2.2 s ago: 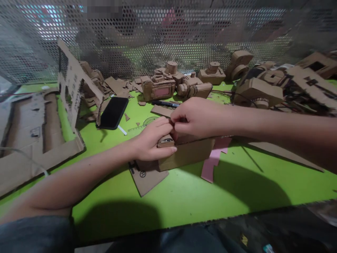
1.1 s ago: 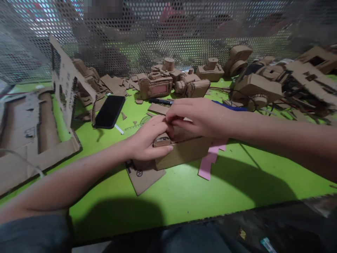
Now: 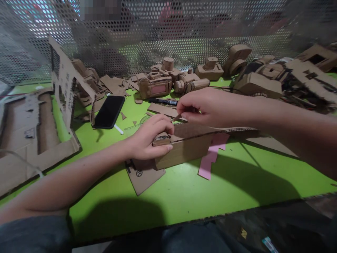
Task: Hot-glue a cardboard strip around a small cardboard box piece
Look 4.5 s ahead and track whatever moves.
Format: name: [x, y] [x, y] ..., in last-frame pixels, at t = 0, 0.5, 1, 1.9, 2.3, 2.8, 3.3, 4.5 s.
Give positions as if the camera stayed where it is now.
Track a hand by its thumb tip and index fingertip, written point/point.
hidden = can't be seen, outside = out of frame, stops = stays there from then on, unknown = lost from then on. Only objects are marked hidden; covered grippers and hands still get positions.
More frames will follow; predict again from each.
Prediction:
small cardboard box piece: [182, 149] [181, 149] [180, 150] [178, 152] [178, 152] stops
long cardboard strip: [213, 129] [210, 132] [207, 131] hidden hidden [216, 128] [222, 128] [221, 131]
right hand: [180, 116]/[183, 119] [172, 122]/[175, 126] [168, 125]/[165, 129] [166, 130]/[165, 139] [165, 129]/[161, 137] [175, 133]/[157, 136] [182, 135]/[159, 135] [175, 134]/[156, 138]

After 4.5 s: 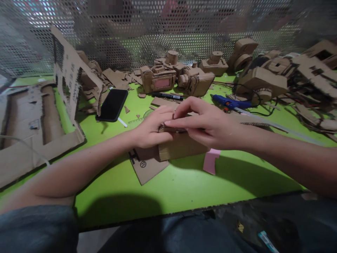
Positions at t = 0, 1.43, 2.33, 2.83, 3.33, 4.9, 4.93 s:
small cardboard box piece: [181, 145] [181, 141] [179, 139] [169, 129] [159, 114] [175, 119] [175, 120]
long cardboard strip: [229, 121] [239, 120] [217, 121] [221, 116] [249, 87] [192, 86] [193, 86]
blue hot glue gun: [231, 103] [231, 103] [231, 103] [231, 103] [231, 103] [218, 125] [214, 125]
left hand: [178, 139]/[180, 132] [174, 130]/[168, 121] [170, 133]/[162, 123] [158, 118]/[150, 110] [140, 105]/[137, 100] [167, 119]/[158, 116] [168, 120]/[159, 117]
right hand: [182, 125]/[162, 128] [188, 128]/[178, 122] [192, 134]/[177, 113] unknown

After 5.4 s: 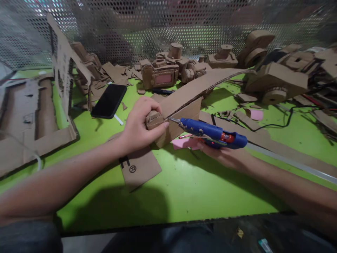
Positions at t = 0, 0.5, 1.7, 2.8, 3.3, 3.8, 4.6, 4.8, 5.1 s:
blue hot glue gun: [213, 134] [213, 134] [218, 132] hidden [222, 128] [223, 127] stops

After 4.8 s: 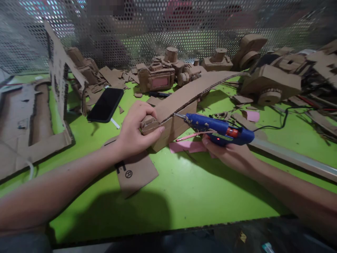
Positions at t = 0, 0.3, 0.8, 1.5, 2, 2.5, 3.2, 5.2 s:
blue hot glue gun: [220, 129] [221, 128] [222, 127] [227, 125] [229, 124] [227, 125] hidden [225, 124]
right hand: [198, 140]/[204, 143] [198, 138]/[209, 145] [199, 139]/[211, 143] [199, 136]/[209, 141] [203, 132]/[210, 140] [205, 132]/[206, 129] unknown

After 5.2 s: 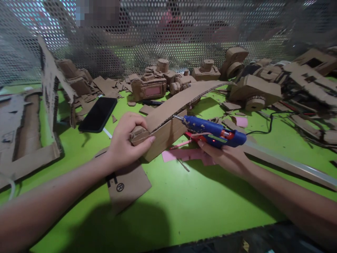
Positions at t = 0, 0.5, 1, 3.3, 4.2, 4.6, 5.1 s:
blue hot glue gun: [214, 131] hidden hidden [218, 129] [220, 126] [220, 125] [222, 125]

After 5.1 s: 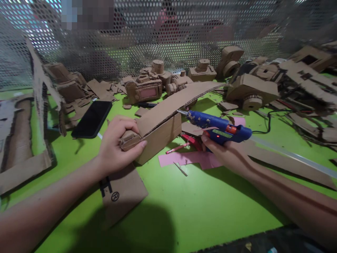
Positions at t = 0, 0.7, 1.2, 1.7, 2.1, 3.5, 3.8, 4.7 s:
right hand: [194, 137]/[204, 139] [197, 136]/[206, 142] [197, 136]/[201, 134] [199, 134]/[205, 136] [201, 134]/[208, 137] [200, 135]/[207, 137] [198, 135]/[205, 140] [197, 140]/[203, 139]

